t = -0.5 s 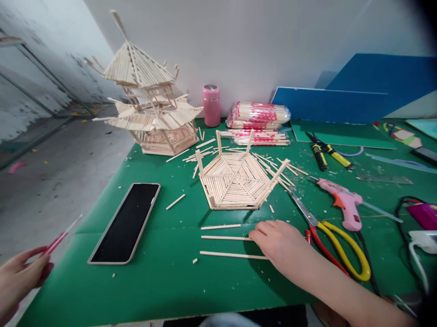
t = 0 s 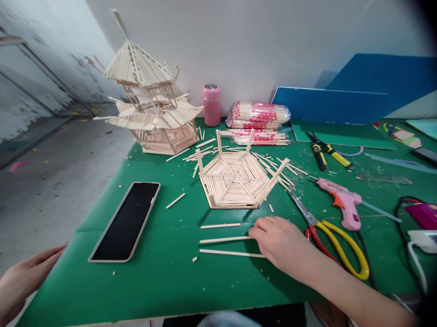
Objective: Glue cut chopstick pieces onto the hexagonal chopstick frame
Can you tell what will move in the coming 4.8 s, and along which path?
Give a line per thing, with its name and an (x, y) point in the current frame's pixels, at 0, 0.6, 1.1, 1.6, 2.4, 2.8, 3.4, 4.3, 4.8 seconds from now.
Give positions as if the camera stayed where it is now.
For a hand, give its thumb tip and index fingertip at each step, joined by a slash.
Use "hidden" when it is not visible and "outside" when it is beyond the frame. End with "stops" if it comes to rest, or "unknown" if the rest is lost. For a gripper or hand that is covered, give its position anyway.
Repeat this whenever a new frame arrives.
wooden chopstick: (240, 238) (265, 227) (280, 196) (262, 195) (295, 174) (299, 179) (263, 208) (252, 205) (246, 207)
right hand: (261, 239)/(255, 241) (293, 241)/(277, 235) (273, 212)/(273, 215) (262, 203)/(270, 210) (308, 189)/(299, 189) (311, 190)/(304, 192) (277, 210)/(276, 212) (270, 208)/(269, 210) (273, 207)/(266, 209)

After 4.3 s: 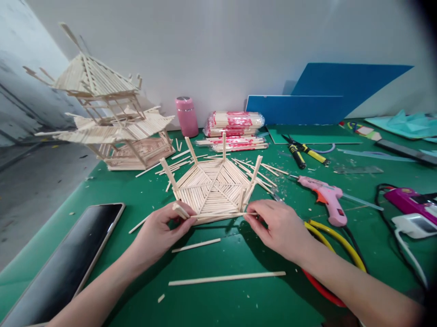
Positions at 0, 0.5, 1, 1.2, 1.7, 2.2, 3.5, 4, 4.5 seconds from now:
wooden chopstick: (232, 215) (228, 214) (228, 212) (228, 212) (230, 211) (227, 213) (228, 213) (209, 208) (220, 202)
right hand: (250, 216)/(250, 219) (253, 213)/(247, 218) (253, 212)/(242, 211) (251, 209)/(245, 207) (255, 211)/(249, 210) (252, 213)/(248, 212) (252, 215)/(251, 209) (249, 199)/(233, 195) (249, 191)/(244, 193)

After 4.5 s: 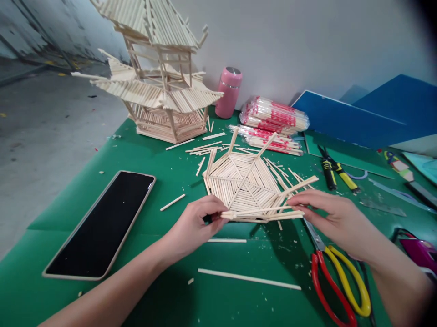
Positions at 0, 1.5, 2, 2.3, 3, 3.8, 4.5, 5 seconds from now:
wooden chopstick: (263, 210) (266, 215) (266, 214) (262, 216) (256, 217) (267, 213) stops
left hand: (227, 218)/(233, 219) (232, 217)/(231, 216) (231, 216)/(230, 219) (228, 216)/(231, 221) (223, 220)/(219, 207) (269, 220)/(267, 224) (269, 217)/(267, 222) (270, 216)/(268, 222)
right hand: (299, 209)/(288, 207) (293, 213)/(284, 212) (293, 215)/(286, 217) (290, 217)/(280, 214) (287, 218)/(275, 214) stops

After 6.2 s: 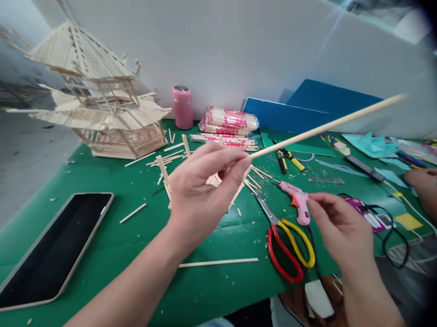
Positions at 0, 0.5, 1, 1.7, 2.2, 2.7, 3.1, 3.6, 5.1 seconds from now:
wooden chopstick: (287, 143) (231, 260) (223, 245) (221, 254) (224, 258) (241, 263) (239, 255) (237, 261) (235, 254)
scissors with red and yellow handles: (281, 234) (281, 234) (295, 273) (258, 286) (258, 291) (258, 298) (255, 292) (253, 293) (251, 289)
left hand: (247, 168)/(256, 167) (224, 271)/(225, 286) (221, 253)/(221, 265) (216, 266)/(217, 273) (216, 270)/(221, 279) (221, 279)/(231, 289) (219, 273)/(226, 277) (216, 276)/(224, 286) (219, 268)/(224, 290)
right hand: (310, 207)/(307, 198) (294, 244)/(293, 240) (310, 301)/(298, 264) outside/(259, 267) outside/(254, 275) (254, 320)/(248, 289) (249, 316)/(247, 286) (248, 318)/(247, 289) (246, 312)/(245, 280)

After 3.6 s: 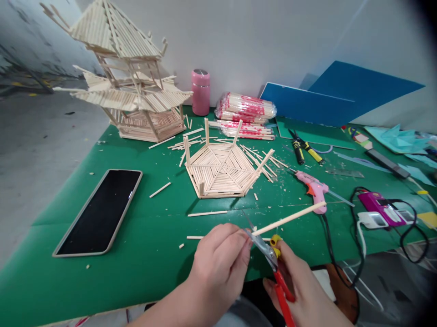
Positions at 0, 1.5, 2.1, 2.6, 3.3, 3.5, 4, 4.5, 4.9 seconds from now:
wooden chopstick: (264, 230) (260, 225) (258, 226) (262, 228) (236, 227) (237, 231) (231, 234) (228, 224) (228, 250)
scissors with red and yellow handles: (274, 260) (272, 257) (271, 258) (275, 255) (294, 220) stops
left hand: (245, 240)/(252, 249) (246, 235)/(251, 254) (246, 234)/(252, 254) (253, 237)/(255, 252) (225, 231)/(226, 241) (229, 234)/(229, 243) (221, 238)/(223, 245) (220, 231)/(222, 237) (230, 249)/(226, 273)
right hand: (268, 280)/(266, 258) (265, 276)/(263, 252) (267, 280)/(263, 249) (272, 276)/(267, 256) (299, 224)/(304, 208) (273, 230)/(268, 215) (239, 235)/(231, 229) (236, 228)/(231, 228) (245, 257)/(251, 273)

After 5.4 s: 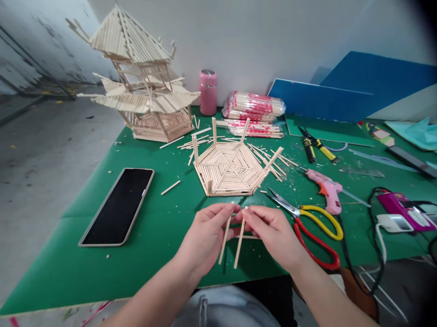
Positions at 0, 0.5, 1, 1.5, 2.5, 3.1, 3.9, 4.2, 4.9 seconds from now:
wooden chopstick: (225, 238) (230, 238) (230, 237) (227, 222) (196, 233) (236, 231) (232, 229) (231, 214) (229, 182)
short chopstick offcut: (240, 240) (234, 233) (233, 233) (248, 210) (265, 214) stops
left hand: (237, 207)/(241, 210) (241, 208)/(245, 207) (240, 209)/(243, 208) (229, 197)/(230, 197) (204, 219)/(208, 217) (234, 232)/(239, 236) (233, 231)/(238, 239) (214, 217)/(216, 213) (211, 195)/(215, 184)
right hand: (243, 212)/(237, 225) (238, 211)/(238, 229) (239, 214)/(238, 229) (251, 211)/(246, 219) (273, 215)/(271, 219) (246, 235)/(238, 232) (247, 231)/(243, 235) unknown

